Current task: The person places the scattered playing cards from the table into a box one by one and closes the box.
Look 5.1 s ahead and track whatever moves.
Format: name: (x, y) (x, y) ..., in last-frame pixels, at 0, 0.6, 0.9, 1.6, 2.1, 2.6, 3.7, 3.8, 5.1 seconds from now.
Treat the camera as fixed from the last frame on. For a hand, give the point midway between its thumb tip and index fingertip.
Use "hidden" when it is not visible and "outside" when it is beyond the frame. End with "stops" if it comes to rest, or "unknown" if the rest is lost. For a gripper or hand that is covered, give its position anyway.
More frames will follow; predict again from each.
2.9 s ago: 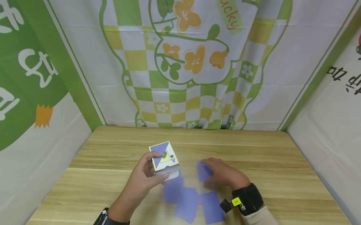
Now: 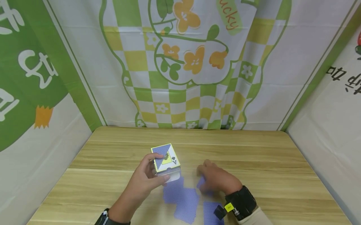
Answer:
blue-backed playing card: (202, 184) (204, 174) (205, 164) (201, 159) (196, 165) (187, 182) (180, 186) (180, 186) (171, 177)
right hand: (196, 181) (197, 168) (198, 160) (197, 149) (190, 159) (181, 176) (174, 177) (174, 176) (171, 168)

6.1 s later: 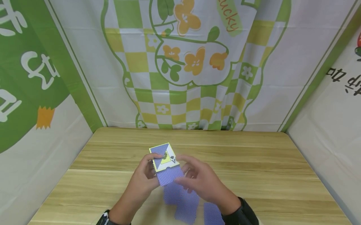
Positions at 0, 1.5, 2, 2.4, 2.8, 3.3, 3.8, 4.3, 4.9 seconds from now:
blue-backed playing card: (173, 193) (173, 193) (173, 193) (173, 193) (173, 193) (173, 193) (173, 193) (173, 190) (170, 204)
right hand: (171, 168) (177, 167) (172, 166) (172, 167) (170, 177) (170, 176) (173, 173) (166, 182) (163, 201)

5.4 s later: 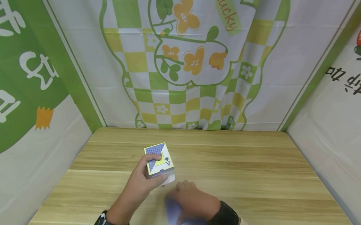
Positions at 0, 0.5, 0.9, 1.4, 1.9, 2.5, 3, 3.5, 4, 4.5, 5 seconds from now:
blue-backed playing card: (174, 211) (175, 211) (177, 208) (191, 201) (191, 174) (191, 178) (189, 182) (183, 186) (176, 185) (172, 183) (168, 175)
right hand: (168, 210) (169, 209) (170, 207) (180, 195) (184, 171) (182, 169) (181, 172) (177, 173) (174, 173) (172, 172) (173, 169)

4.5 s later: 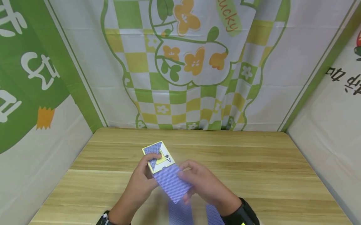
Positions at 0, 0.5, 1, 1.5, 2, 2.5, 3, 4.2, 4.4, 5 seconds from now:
playing card box: (159, 157) (161, 159) (163, 161) stops
blue-backed playing card: (173, 182) (169, 175) (168, 177) hidden hidden hidden hidden hidden hidden hidden
blue-backed playing card: (180, 213) (180, 213) (180, 213) (180, 213) (180, 213) (180, 213) (180, 213) (175, 218) (174, 219) (172, 221)
left hand: (157, 166) (159, 169) (164, 170) stops
right hand: (172, 172) (173, 169) (173, 166) (173, 166) (173, 169) (170, 177) (171, 204) (166, 215) (164, 217) (162, 220)

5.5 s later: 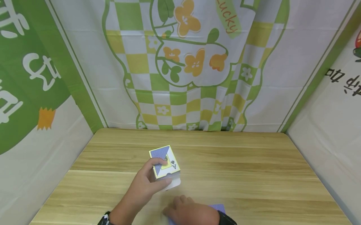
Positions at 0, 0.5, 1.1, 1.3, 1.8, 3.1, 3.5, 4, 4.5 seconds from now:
blue-backed playing card: (172, 222) (172, 223) (176, 221) (177, 217) (192, 202) (182, 195) (182, 192) (182, 190) (181, 183)
blue-backed playing card: hidden hidden hidden (176, 220) (181, 211) stops
right hand: (162, 222) (161, 222) (166, 218) (172, 215) (186, 198) (177, 186) (177, 183) (177, 180) (176, 172)

